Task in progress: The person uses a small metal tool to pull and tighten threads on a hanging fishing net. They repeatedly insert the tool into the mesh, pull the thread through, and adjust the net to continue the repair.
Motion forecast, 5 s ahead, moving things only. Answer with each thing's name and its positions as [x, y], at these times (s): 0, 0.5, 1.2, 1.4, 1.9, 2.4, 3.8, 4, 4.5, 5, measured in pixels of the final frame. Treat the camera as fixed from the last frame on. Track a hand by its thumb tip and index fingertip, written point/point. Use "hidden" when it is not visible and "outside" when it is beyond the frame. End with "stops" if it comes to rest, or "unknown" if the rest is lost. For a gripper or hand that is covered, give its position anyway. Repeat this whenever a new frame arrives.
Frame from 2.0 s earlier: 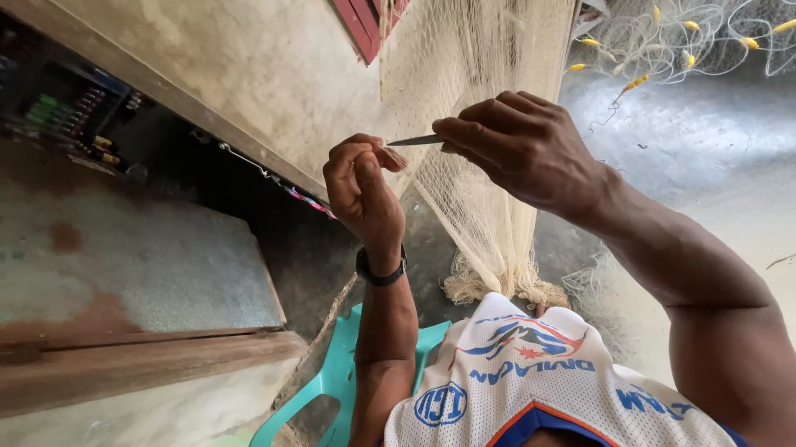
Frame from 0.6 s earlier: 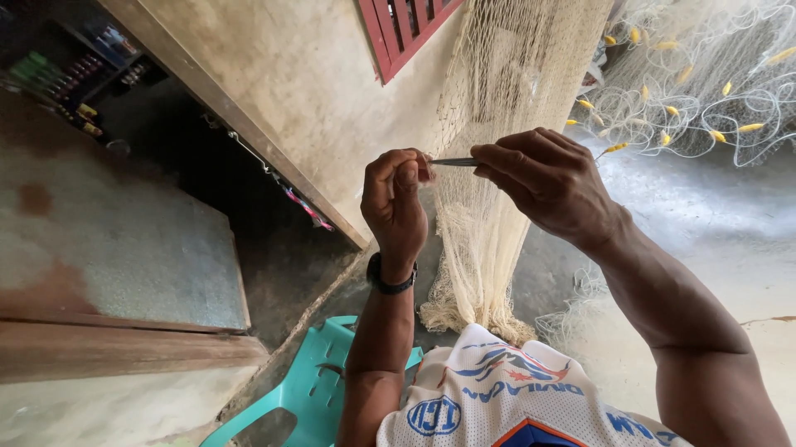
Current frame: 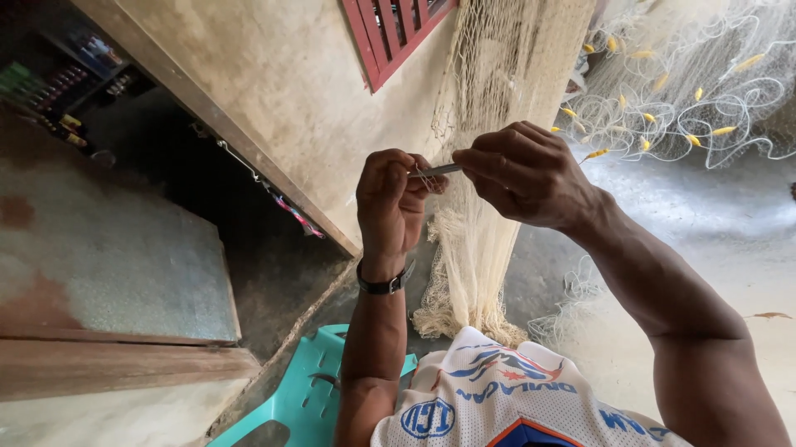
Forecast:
slim gray netting needle: [448, 169] [417, 191] [473, 193] [471, 184] [467, 182] [466, 180] [470, 179] [470, 182] [466, 179] [455, 183]
cream fishing net: [498, 106] [491, 121] [499, 146] [499, 144] [498, 142] [495, 142] [491, 141] [488, 142] [487, 143] [477, 141]
left hand: [399, 169]/[408, 160] [416, 178]/[418, 173] [419, 172]/[426, 166] [423, 173]/[429, 167] [424, 171]/[431, 166] [423, 172]/[432, 166] [431, 170]/[436, 163] [432, 170]/[439, 162] [432, 171]/[439, 163] [422, 170]/[430, 164]
right hand: [466, 163]/[452, 161] [413, 189]/[401, 188] [488, 196]/[478, 187] [490, 191]/[476, 180] [487, 193]/[473, 177] [483, 189]/[471, 176] [486, 183]/[474, 174] [490, 187]/[477, 176] [484, 183]/[472, 174] [473, 183]/[460, 172]

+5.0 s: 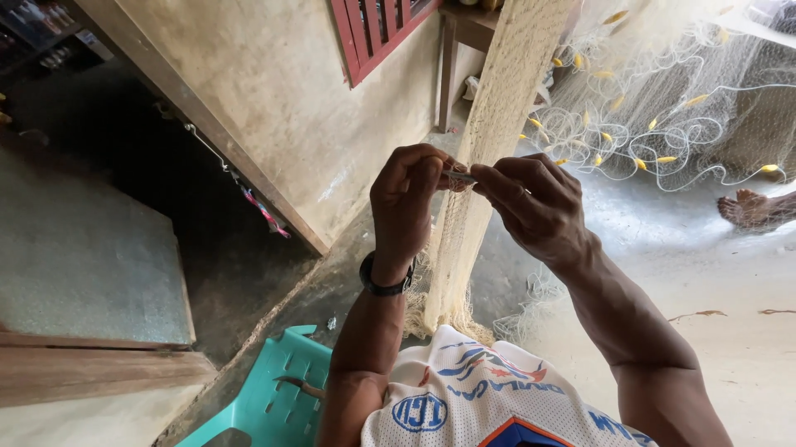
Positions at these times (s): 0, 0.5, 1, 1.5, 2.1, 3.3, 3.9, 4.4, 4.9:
slim gray netting needle: [466, 178] [451, 181] [724, 137] [531, 170] [527, 98] [379, 252] [379, 230] [378, 270] [492, 171]
cream fishing net: [489, 137] [481, 123] [494, 139] [496, 183] [496, 190] [507, 165] [509, 170] [510, 183] [489, 193]
left hand: [431, 163]/[439, 158] [450, 178]/[456, 173] [494, 170]/[504, 171] [465, 161]/[471, 160] [458, 174]/[438, 161] [428, 173]/[415, 145] [435, 152]/[426, 145] [432, 171]/[423, 166] [433, 152]/[430, 148]
right hand: [483, 179]/[473, 167] [447, 186]/[447, 157] outside/[763, 94] [509, 180]/[508, 181] [486, 113]/[474, 125] [373, 273]/[359, 230] [369, 238]/[349, 216] [376, 276]/[360, 256] [491, 183]/[491, 160]

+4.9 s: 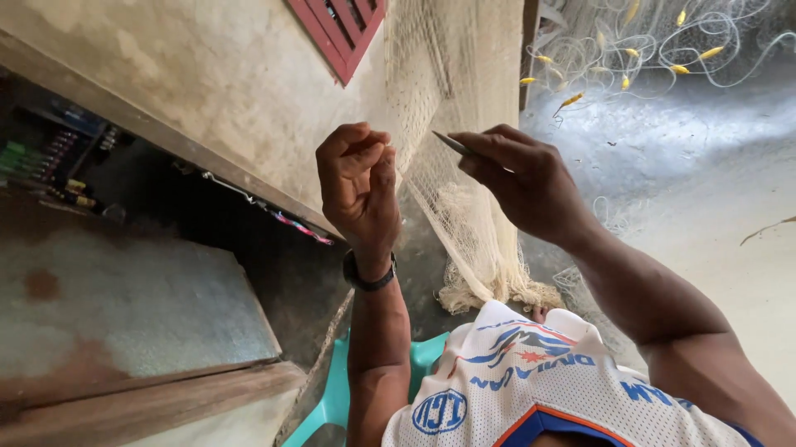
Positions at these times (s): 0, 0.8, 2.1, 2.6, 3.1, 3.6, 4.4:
slim gray netting needle: [459, 148] [451, 120] [378, 257] [359, 275] [416, 155] [372, 178] [547, 72]
cream fishing net: [458, 174] [482, 209] [465, 149] [454, 144] [443, 121] [443, 105] [450, 147]
left hand: [388, 150]/[382, 146] [450, 164]/[446, 165] [385, 161]/[384, 157] [377, 177]/[380, 172] [361, 175]/[368, 162] [380, 170]/[390, 163] [389, 161]/[373, 150]
right hand: [462, 161]/[454, 137] [448, 127]/[445, 105] [392, 270]/[368, 241] [379, 283]/[355, 259] [439, 159]/[419, 149] [401, 190]/[378, 161] [524, 104]/[530, 94]

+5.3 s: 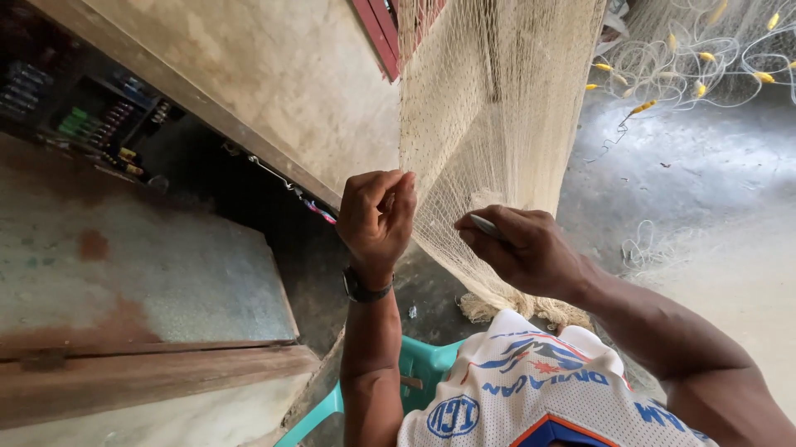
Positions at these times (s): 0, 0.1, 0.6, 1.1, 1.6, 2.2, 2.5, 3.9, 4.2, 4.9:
slim gray netting needle: [486, 226] [490, 231] [501, 239] [490, 253] [522, 280] [488, 299] [419, 319] [495, 144] [494, 135] [648, 128]
cream fishing net: [491, 149] [492, 147] [494, 148] [498, 152] [499, 149] [505, 139] [520, 141] [538, 100] [555, 85] [555, 163]
left hand: [412, 177]/[399, 170] [414, 179]/[401, 172] [452, 181]/[444, 179] [451, 188]/[441, 185] [447, 187]/[437, 178] [444, 187]/[433, 178] [437, 186]/[428, 180] [455, 147]/[455, 147] [490, 144]/[488, 141] [508, 144]/[510, 148]
right hand: [465, 232]/[456, 225] [470, 237]/[462, 232] [479, 240]/[472, 240] [471, 252]/[468, 253] [492, 275]/[483, 279] [472, 313]/[451, 297] [435, 328]/[407, 282] [515, 149]/[507, 141] [524, 137]/[506, 135] [620, 126]/[613, 113]

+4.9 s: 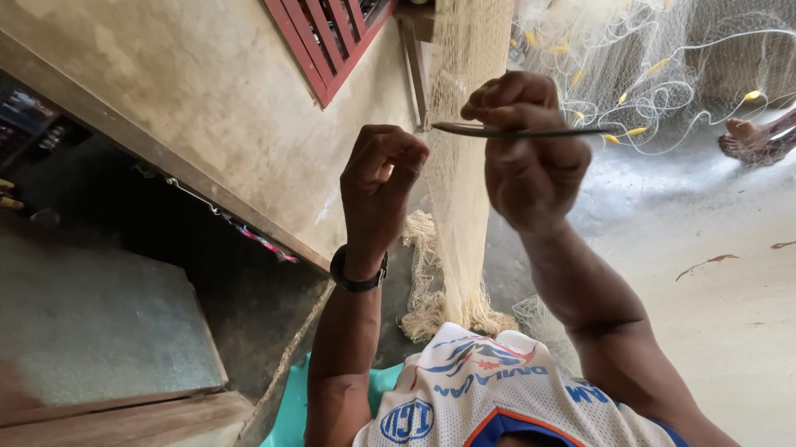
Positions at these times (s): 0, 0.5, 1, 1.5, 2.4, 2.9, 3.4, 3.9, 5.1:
slim gray netting needle: [520, 132] [444, 147] [442, 146] [436, 152] [529, 188] [552, 156] [470, 202] [446, 269] [404, 272]
cream fishing net: [460, 168] [454, 171] [451, 171] [449, 183] [464, 178] [461, 156] [453, 152] [455, 156] [478, 158]
left hand: [420, 152]/[423, 156] [405, 158]/[404, 155] [407, 158]/[406, 153] [412, 161]/[412, 160] [451, 157]/[446, 159] [432, 156]/[426, 158] [416, 161]/[412, 163] [421, 193]/[421, 187] [436, 191]/[428, 166]
right hand: [501, 131]/[494, 119] [459, 147]/[450, 137] [460, 144]/[448, 143] [452, 148]/[439, 147] [531, 195]/[525, 166] [513, 166]/[503, 163] [464, 199]/[449, 192] [438, 256]/[429, 252] [407, 278]/[393, 241]

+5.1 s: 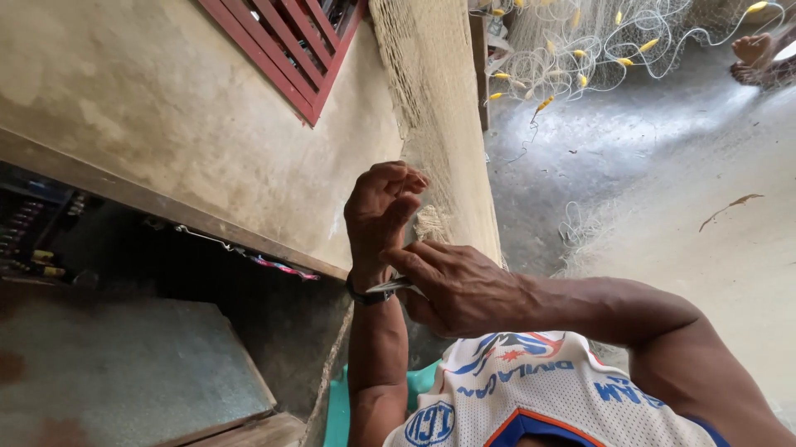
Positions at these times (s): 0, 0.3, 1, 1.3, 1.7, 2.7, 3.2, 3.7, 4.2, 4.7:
slim gray netting needle: [396, 284] [384, 274] [380, 153] [373, 161] [343, 203] [579, 127] [585, 160] [361, 365] [283, 412] [346, 401]
cream fishing net: [450, 155] [434, 158] [403, 187] [403, 190] [392, 117] [401, 188] [395, 196] [421, 190] [446, 169] [418, 177]
left hand: [415, 196]/[403, 172] [398, 180]/[396, 171] [336, 187]/[343, 177] [338, 187]/[346, 175] [350, 178]/[353, 166] [353, 177]/[358, 164] [334, 199]/[326, 192] [331, 184]/[335, 167] [384, 182]/[380, 184] [296, 196]/[299, 195]
right hand: [400, 289]/[379, 256] [394, 279]/[370, 245] [395, 146]/[385, 140] [385, 153]/[372, 147] [358, 191]/[349, 188] [619, 84]/[591, 70] [624, 92]/[593, 83] [423, 374]/[384, 367] [317, 411]/[273, 398] [371, 393]/[331, 388]

